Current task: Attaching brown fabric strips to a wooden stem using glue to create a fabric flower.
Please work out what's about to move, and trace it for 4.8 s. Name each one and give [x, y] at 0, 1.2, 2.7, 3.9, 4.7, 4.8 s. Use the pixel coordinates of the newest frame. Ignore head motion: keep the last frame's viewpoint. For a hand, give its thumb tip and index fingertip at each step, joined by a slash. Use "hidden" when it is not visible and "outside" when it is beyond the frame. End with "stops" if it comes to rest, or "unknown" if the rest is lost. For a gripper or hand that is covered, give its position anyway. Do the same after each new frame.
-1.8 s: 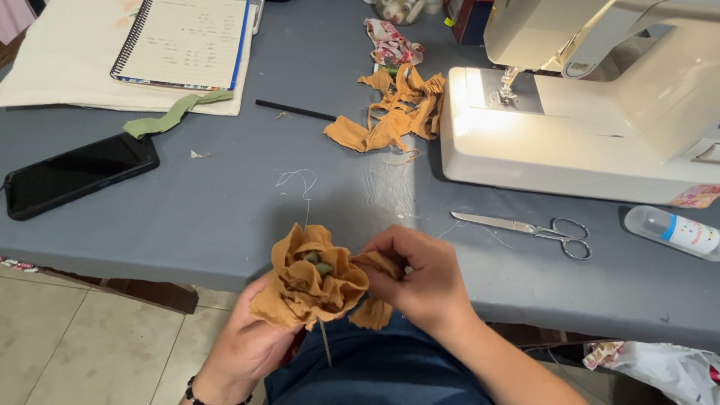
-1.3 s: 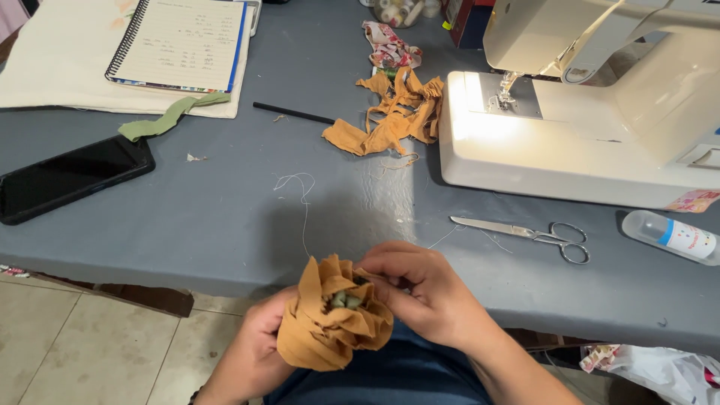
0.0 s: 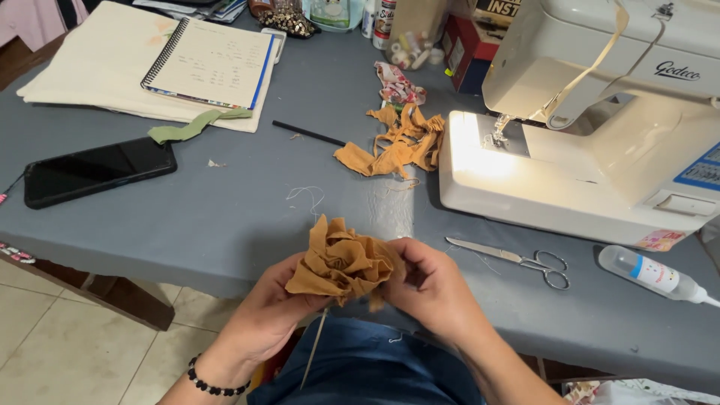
brown fabric flower on a wooden stem: [341, 267] [340, 238] [339, 252] [348, 252] [346, 261] [346, 266]
left hand: [332, 295]/[341, 264] [337, 264]/[342, 247] [335, 289]/[353, 266] [342, 279]/[343, 276] [341, 285]/[342, 266] [342, 289]/[339, 263]
right hand: [376, 288]/[371, 257] [366, 276]/[371, 267] [344, 278]/[371, 272] [372, 269]/[369, 270] [364, 279]/[365, 269] [358, 280]/[378, 287]

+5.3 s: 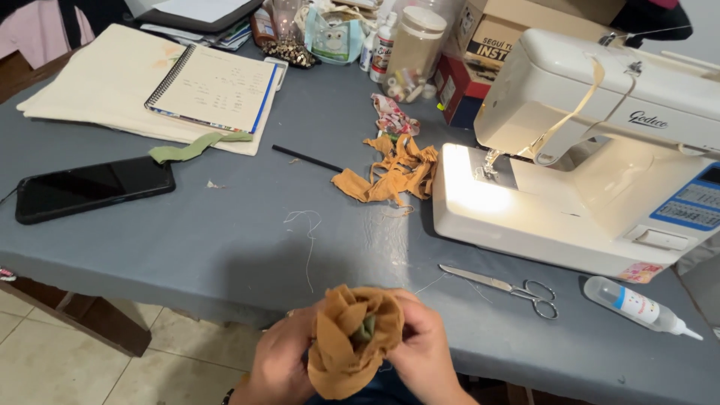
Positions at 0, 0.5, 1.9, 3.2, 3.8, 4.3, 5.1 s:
brown fabric flower on a wooden stem: [353, 340] [349, 374] [343, 362] [342, 340] [322, 376] [330, 375] [331, 377]
left hand: [345, 344]/[337, 318] [335, 374]/[336, 351] [336, 370]/[330, 361] [330, 348]/[337, 326] [325, 369]/[333, 362] [323, 368]/[332, 359] [324, 374]/[337, 360]
right hand: [363, 332]/[363, 317] [382, 342]/[367, 331] [358, 343]/[344, 353] [357, 385]/[366, 342] [322, 332]/[295, 311] [326, 346]/[299, 351] [352, 318]/[340, 320]

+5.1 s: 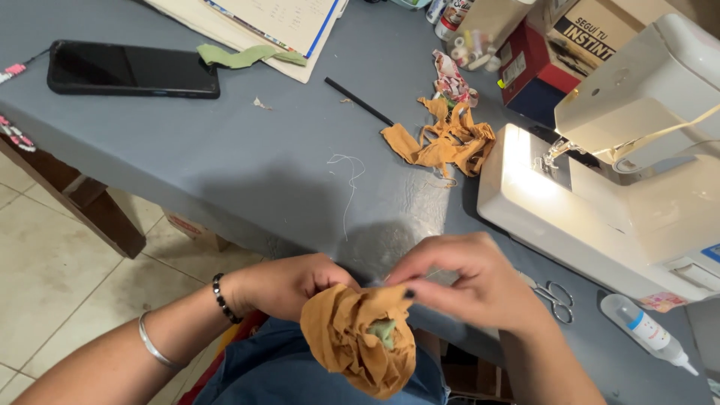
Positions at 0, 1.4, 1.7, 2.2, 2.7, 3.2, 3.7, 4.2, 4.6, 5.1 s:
brown fabric flower on a wooden stem: [359, 336] [374, 286] [373, 285] [369, 294] [382, 269] [384, 281] [382, 271] [386, 273] [385, 280] [381, 264]
left hand: [344, 330]/[359, 319] [343, 287]/[363, 256] [353, 295]/[367, 254] [361, 302]/[378, 282] [370, 297]/[374, 276] [372, 303]/[356, 310] [372, 301]/[350, 311] [374, 300]/[380, 280] [373, 305]/[377, 288] [365, 296]/[376, 275]
right hand: [405, 286]/[388, 284] [384, 316]/[401, 292] [388, 301]/[389, 290] [386, 330]/[384, 295] [394, 297]/[399, 290] [393, 282]/[403, 281] [389, 307]/[410, 287] [369, 321]/[378, 320] [360, 359]/[378, 362] [404, 308]/[414, 302]

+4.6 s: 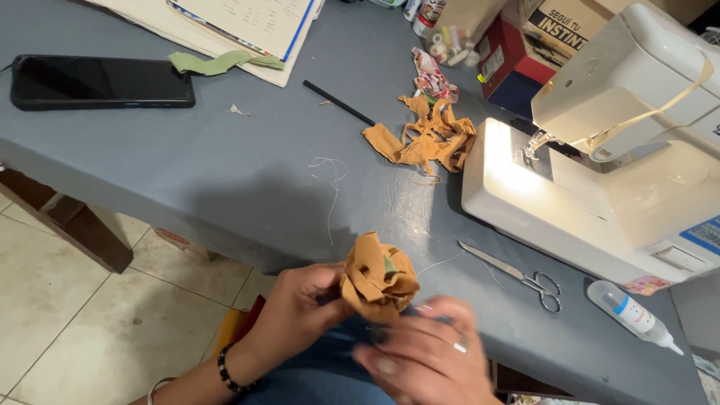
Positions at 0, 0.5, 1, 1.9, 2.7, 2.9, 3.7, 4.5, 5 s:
brown fabric flower on a wooden stem: [378, 278] [373, 262] [371, 234] [397, 184] [265, 213] [108, 189] [57, 178] [325, 162] [406, 160]
green fabric strip: [225, 62] [225, 62] [225, 62] [225, 62] [225, 62] [225, 62] [209, 37] [443, 235] [435, 221]
left hand: [367, 303]/[370, 287] [358, 295]/[369, 273] [354, 267]/[367, 248] [389, 226]/[400, 209] [227, 196]/[248, 167] [116, 213]/[108, 164] [63, 207]/[59, 171] [332, 209]/[326, 175] [398, 194]/[407, 170]
right hand: [356, 358]/[374, 360] [397, 305]/[406, 298] [432, 275]/[439, 269] [413, 248]/[411, 239] [386, 271]/[383, 247] [453, 159]/[463, 162] [245, 30]/[243, 32] [488, 279]/[482, 266] [457, 231]/[451, 223]

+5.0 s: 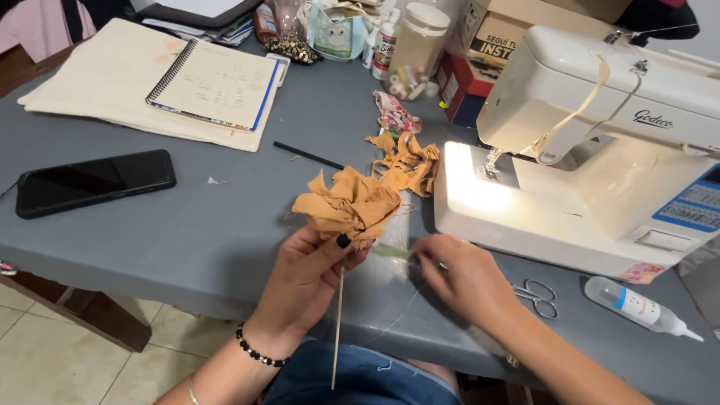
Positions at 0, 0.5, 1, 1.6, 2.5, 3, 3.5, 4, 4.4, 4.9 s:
brown fabric flower on a wooden stem: [348, 207] [349, 204] [336, 201] [351, 213] [261, 210] [221, 247] [236, 251] [235, 262] [251, 242] [269, 259]
green fabric strip: [399, 254] [399, 238] [388, 237] [397, 249] [410, 267] [392, 215] [353, 229] stops
white sewing thread: hidden hidden hidden hidden hidden hidden hidden hidden [509, 181] [483, 173]
left hand: [345, 239]/[353, 215] [354, 225]/[354, 223] [343, 214]/[345, 220] [353, 227]/[342, 236] [263, 252]/[272, 216] [227, 218]/[239, 235] [179, 233]/[190, 229] [179, 278]/[188, 262] [254, 288]/[252, 264] [251, 311]/[250, 277]
right hand: [421, 260]/[415, 254] [407, 233]/[403, 235] [397, 232]/[391, 235] [378, 245]/[379, 250] [423, 257]/[420, 231] [411, 200]/[394, 191] [507, 169]/[515, 165] [511, 167]/[516, 170] [522, 188]/[524, 195] [486, 156]/[503, 168]

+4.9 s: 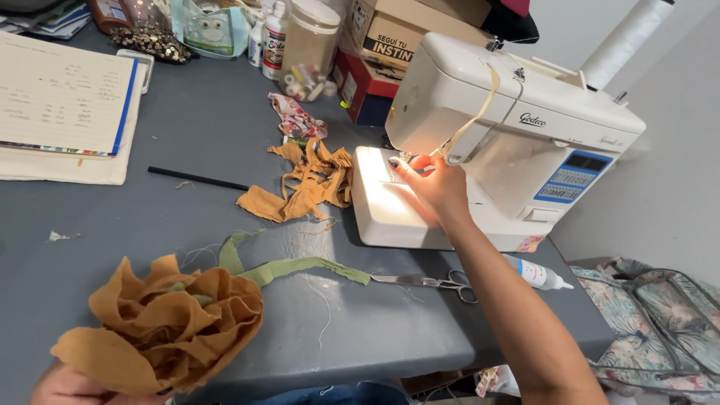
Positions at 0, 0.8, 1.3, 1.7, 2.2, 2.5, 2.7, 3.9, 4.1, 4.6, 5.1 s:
brown fabric flower on a wooden stem: [167, 325] [179, 331] [198, 327] [341, 298] [502, 278] [484, 281] [490, 292] [465, 281] [460, 257] [451, 292] [460, 268]
white sewing thread: [396, 180] [405, 172] [413, 202] [427, 281] [452, 355] [474, 355] [469, 358] [508, 286] [513, 267] [445, 215] [431, 215]
left hand: [152, 401]/[142, 355] [168, 400]/[158, 341] [190, 385]/[188, 332] [326, 345]/[339, 314] [482, 306]/[485, 276] [468, 305]/[465, 281] [474, 312]/[475, 292] [438, 293]/[444, 272] [438, 285]/[439, 253] [438, 281]/[429, 283] [415, 271]/[426, 273]
right hand: [396, 164]/[412, 173] [429, 177]/[414, 173] [429, 234]/[415, 233] [452, 378]/[432, 373] outside outside outside [562, 286]/[547, 280] [576, 272]/[568, 272] [482, 274]/[454, 276] [522, 180]/[500, 184]

